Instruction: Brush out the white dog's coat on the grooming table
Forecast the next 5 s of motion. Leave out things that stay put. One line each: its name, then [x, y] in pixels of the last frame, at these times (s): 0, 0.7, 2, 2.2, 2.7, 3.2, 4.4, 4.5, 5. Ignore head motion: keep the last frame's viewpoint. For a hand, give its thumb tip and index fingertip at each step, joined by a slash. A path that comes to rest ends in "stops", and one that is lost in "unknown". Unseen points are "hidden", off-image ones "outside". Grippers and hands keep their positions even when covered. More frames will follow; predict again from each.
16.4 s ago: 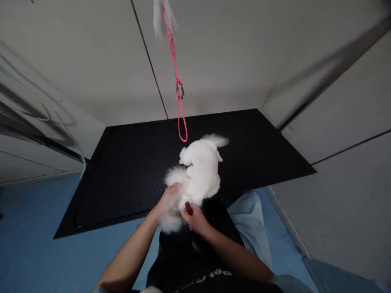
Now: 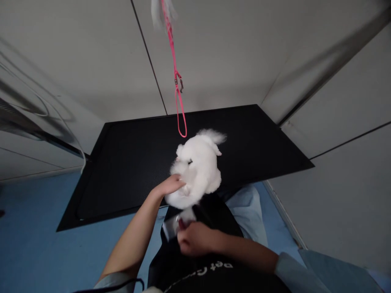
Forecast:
slicker brush with red handle: [181, 225] [199, 223] [213, 241] [204, 198] [204, 201] [212, 227] [204, 184] [194, 187] [217, 179]
right hand: [184, 240]/[184, 240] [208, 243]/[203, 246] [220, 252]/[214, 253] [207, 220]/[199, 215] [208, 221]/[199, 214] [215, 233]/[204, 230] [202, 185]/[203, 185] [201, 185]/[203, 187] [215, 178]/[215, 179]

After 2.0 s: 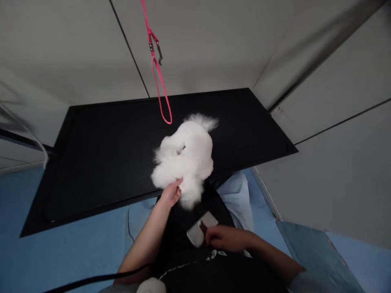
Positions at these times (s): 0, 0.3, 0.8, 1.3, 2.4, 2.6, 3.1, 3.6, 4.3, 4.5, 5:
slicker brush with red handle: [203, 230] [194, 189] [193, 192] [202, 216] [193, 175] [182, 178] [207, 169] [188, 180] [220, 179] [192, 178] [214, 177]
fluffy white dog: hidden [192, 156] [191, 154] [191, 158] [187, 154] [185, 156] [186, 159] [183, 161] [191, 153] [189, 154] [191, 156]
right hand: [210, 240]/[204, 241] [197, 211]/[189, 206] [198, 211]/[189, 205] [205, 222]/[194, 220] [191, 176]/[192, 176] [190, 176]/[192, 178] [205, 169]/[205, 169] [201, 177]/[201, 179] [220, 184]/[218, 183] [207, 178]/[206, 177] [219, 180]/[216, 179]

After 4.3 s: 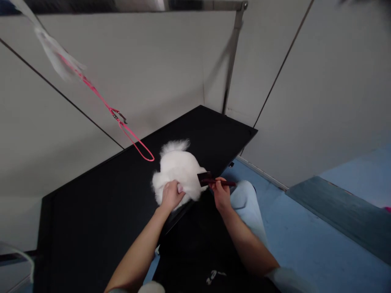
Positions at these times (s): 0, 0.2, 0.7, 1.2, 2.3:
slicker brush with red handle: [211, 181] [190, 193] [207, 182] [210, 183] [206, 181]
left hand: [183, 192]/[181, 188] [181, 184]/[181, 184] [186, 178]/[185, 183] [190, 176]/[188, 182] [191, 181]/[189, 188]
right hand: [213, 185]/[212, 185] [201, 186]/[201, 187] [211, 182]/[209, 183] [218, 180]/[217, 180] [217, 171]/[215, 174]

